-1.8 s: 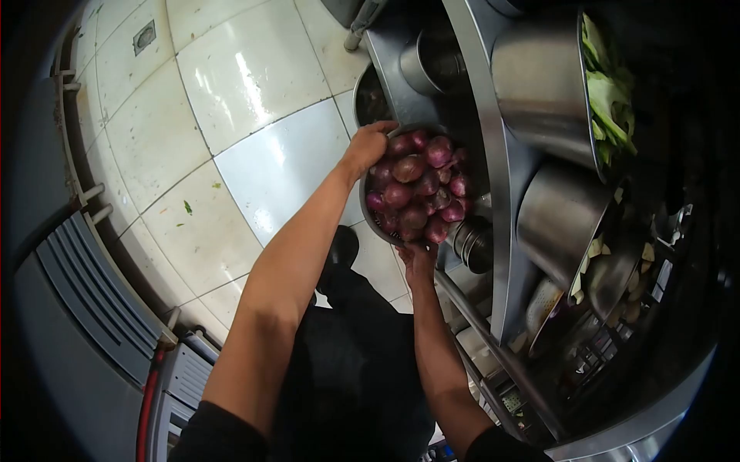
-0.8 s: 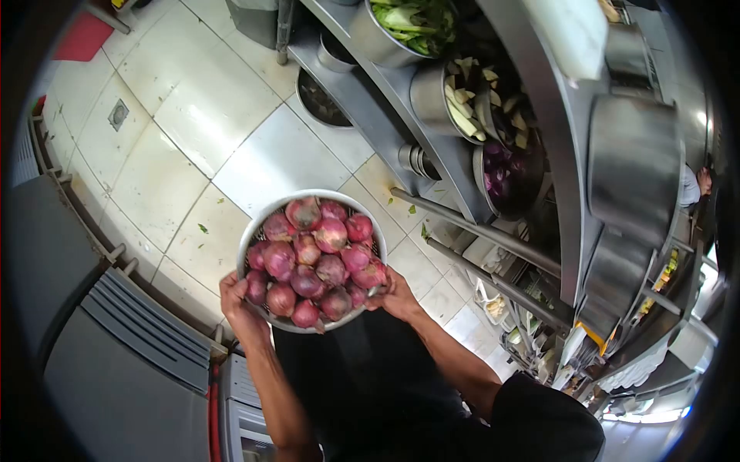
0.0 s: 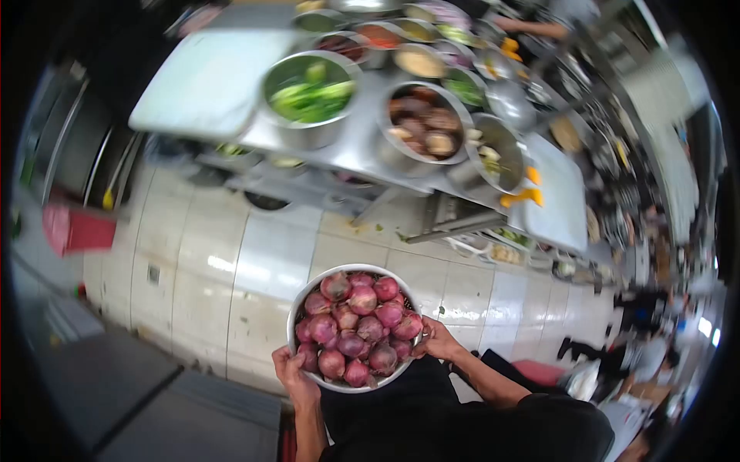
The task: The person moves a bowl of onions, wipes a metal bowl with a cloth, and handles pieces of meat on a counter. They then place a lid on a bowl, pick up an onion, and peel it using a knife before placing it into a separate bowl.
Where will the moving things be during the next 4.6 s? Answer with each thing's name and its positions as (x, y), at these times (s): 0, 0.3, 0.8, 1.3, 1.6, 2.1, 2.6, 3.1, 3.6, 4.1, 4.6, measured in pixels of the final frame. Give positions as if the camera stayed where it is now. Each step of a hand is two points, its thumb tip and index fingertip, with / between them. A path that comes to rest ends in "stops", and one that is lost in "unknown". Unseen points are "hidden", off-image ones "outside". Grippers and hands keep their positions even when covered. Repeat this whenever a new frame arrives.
white colander of unpeeled red onions: (355, 328) (471, 318) (564, 238) (562, 209) stops
metal colander of peeled onions: hidden hidden hidden hidden hidden hidden (341, 195) (327, 208) (334, 262) (442, 285) (499, 298)
left hand: (299, 354)/(294, 345) (422, 329)/(415, 321) (557, 226)/(545, 224) (556, 203)/(548, 201) (401, 234)/(403, 239) (327, 173)/(335, 172) (332, 186)/(334, 187) (312, 239)/(315, 236) (304, 310)/(303, 306) (395, 339)/(394, 326) (460, 344)/(456, 332)
right hand: (414, 350)/(406, 322) (500, 351)/(499, 323) (578, 270)/(578, 245) (576, 241)/(573, 224) (578, 242)/(573, 234) (570, 253)/(555, 248) (552, 254)/(537, 251) (494, 287)/(478, 289) (394, 287)/(394, 259) (462, 274)/(464, 230) (544, 275)/(545, 254)

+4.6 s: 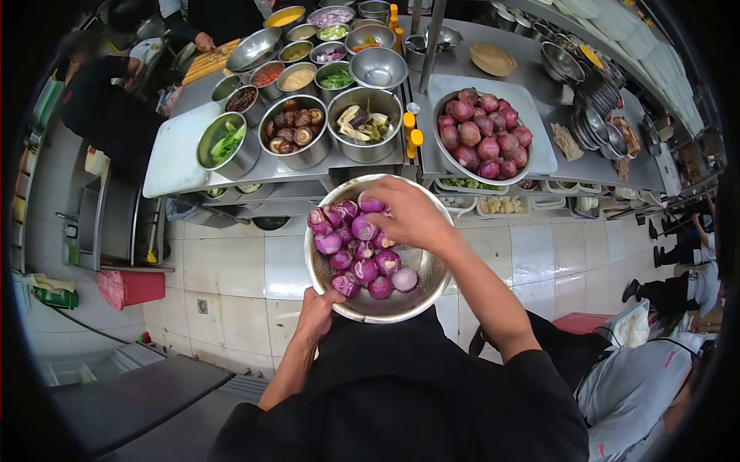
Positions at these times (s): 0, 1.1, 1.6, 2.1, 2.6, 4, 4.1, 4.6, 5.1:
metal colander of peeled onions: (378, 248) (370, 247) (370, 243) (371, 244) (376, 247) (373, 242) (372, 243) (371, 240) (392, 242)
right hand: (371, 217)/(367, 197) (376, 280)/(370, 253) (373, 190)/(369, 169) (380, 292)/(381, 267) (337, 197)/(349, 175) (382, 242)/(378, 211) (385, 227)/(379, 197) (344, 287)/(328, 273) (382, 216)/(382, 178)

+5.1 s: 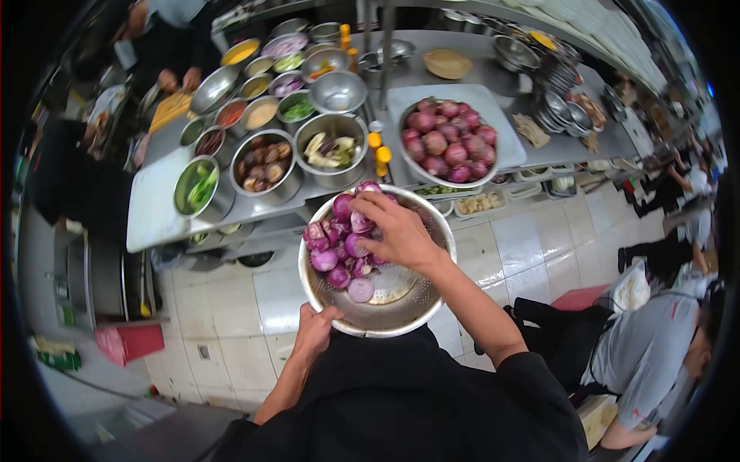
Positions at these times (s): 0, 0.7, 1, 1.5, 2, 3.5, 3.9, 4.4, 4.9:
metal colander of peeled onions: (377, 261) (527, 209) (529, 138) (496, 81) (481, 97) stops
small steel bowl: (397, 52) (397, 52) (397, 52) (397, 52) (397, 52) (397, 52) (397, 52) (414, 46) (437, 40)
left hand: (339, 310)/(342, 296) (475, 215)/(474, 214) (486, 125)/(486, 130) (464, 73)/(466, 75) (452, 95)/(452, 97) (576, 66)/(577, 67) (404, 171)/(398, 172) (393, 298)/(390, 302) (403, 179)/(405, 184)
right hand: (363, 239)/(357, 202) (570, 245)/(559, 239) (570, 173)/(560, 171) (524, 102)/(520, 102) (507, 115)/(502, 114) (525, 122)/(529, 111) (520, 107)/(519, 111) (399, 52)/(397, 42) (447, 52)/(445, 48)

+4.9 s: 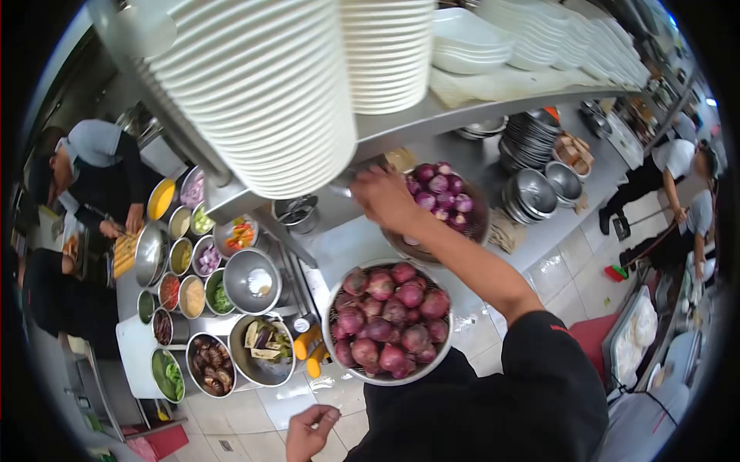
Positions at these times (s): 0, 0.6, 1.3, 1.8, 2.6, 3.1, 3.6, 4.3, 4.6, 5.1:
small steel bowl: (347, 185) (499, 264) (562, 253) (574, 253) (557, 187) (534, 190) (535, 186) (535, 186) (535, 186) hidden
beige wiping cloth: (504, 231) (504, 231) (553, 240) (598, 233) (584, 256) (598, 269) (549, 218) hidden hidden hidden
steel mixing bowl: (600, 126) (600, 126) (600, 126) (600, 126) (600, 126) (600, 126) (600, 126) (600, 126) (600, 129) (615, 147)
left hand: (332, 411)/(337, 412) (468, 289)/(465, 297) (536, 261)/(534, 272) (552, 248)/(548, 252) (536, 194)/(535, 199) (520, 201)/(512, 201) (532, 186)/(514, 180) (602, 134)/(595, 129) (597, 120)/(587, 120) (587, 106)/(578, 110)
right hand: (366, 199)/(362, 194) (529, 262)/(535, 248) (559, 261)/(563, 240) (597, 249)/(603, 233) (588, 257)/(588, 249) (603, 264)/(603, 257) (558, 223)/(556, 209) (603, 135)/(607, 141) (605, 139)/(604, 142) (637, 161)/(640, 165)

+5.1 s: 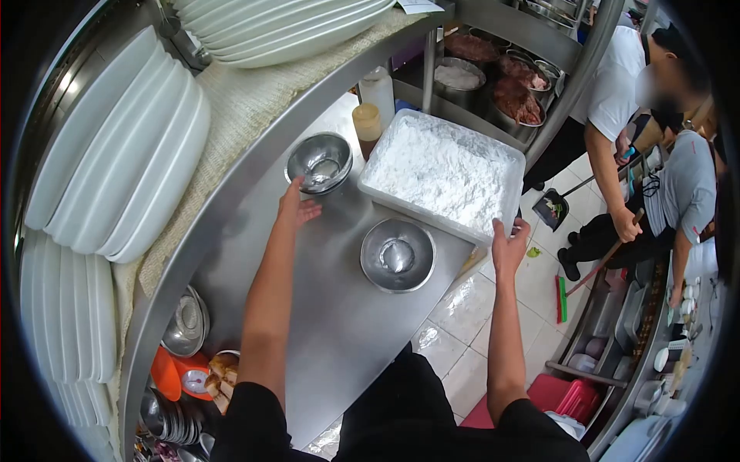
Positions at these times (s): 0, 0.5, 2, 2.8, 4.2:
short stack of wider steel bowls: hidden hidden (224, 447) (239, 440) (374, 260)
shallow steel bowl: (319, 163) (320, 199) (282, 266) stops
left hand: (302, 176)/(301, 185) (303, 221)/(308, 226) outside/(214, 461) outside (155, 430)/(162, 434)
right hand: (501, 223)/(519, 221) (469, 239)/(474, 246) (216, 440)/(206, 429) (237, 436)/(233, 423) (355, 283)/(400, 284)

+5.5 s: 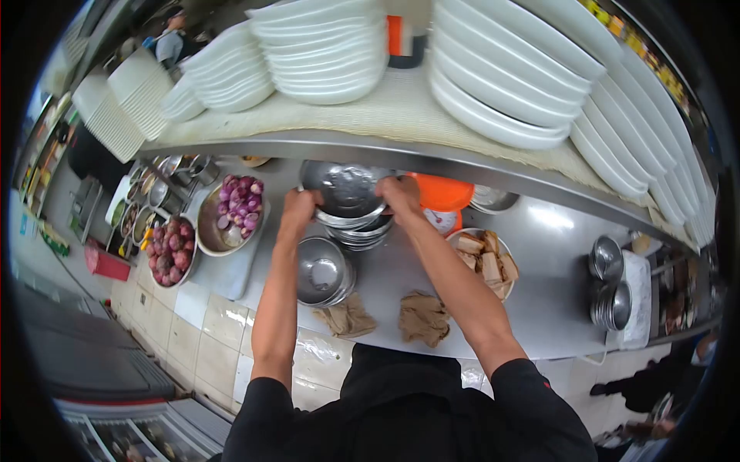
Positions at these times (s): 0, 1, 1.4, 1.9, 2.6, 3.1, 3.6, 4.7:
tall stack of shallow steel bowls: (347, 192) (612, 251) (615, 255) (610, 256) (610, 256) hidden hidden hidden
tan shallow bowl: (256, 161) (256, 161) (256, 161) (256, 161) (256, 161) (256, 161) (264, 145) (134, 249)
left hand: (316, 191)/(318, 196) (604, 247)/(600, 243) (619, 272)/(616, 265) (283, 270)/(268, 264) (292, 275)/(285, 266) (230, 325)/(237, 326) (213, 368)/(219, 367) (218, 405)/(225, 406)
right hand: (381, 182)/(381, 188) (631, 254)/(629, 253) (621, 263)/(632, 256) (449, 305)/(450, 286) (338, 248)/(349, 226) (272, 164)/(281, 153) (273, 160)/(273, 155) (141, 258)/(142, 253)

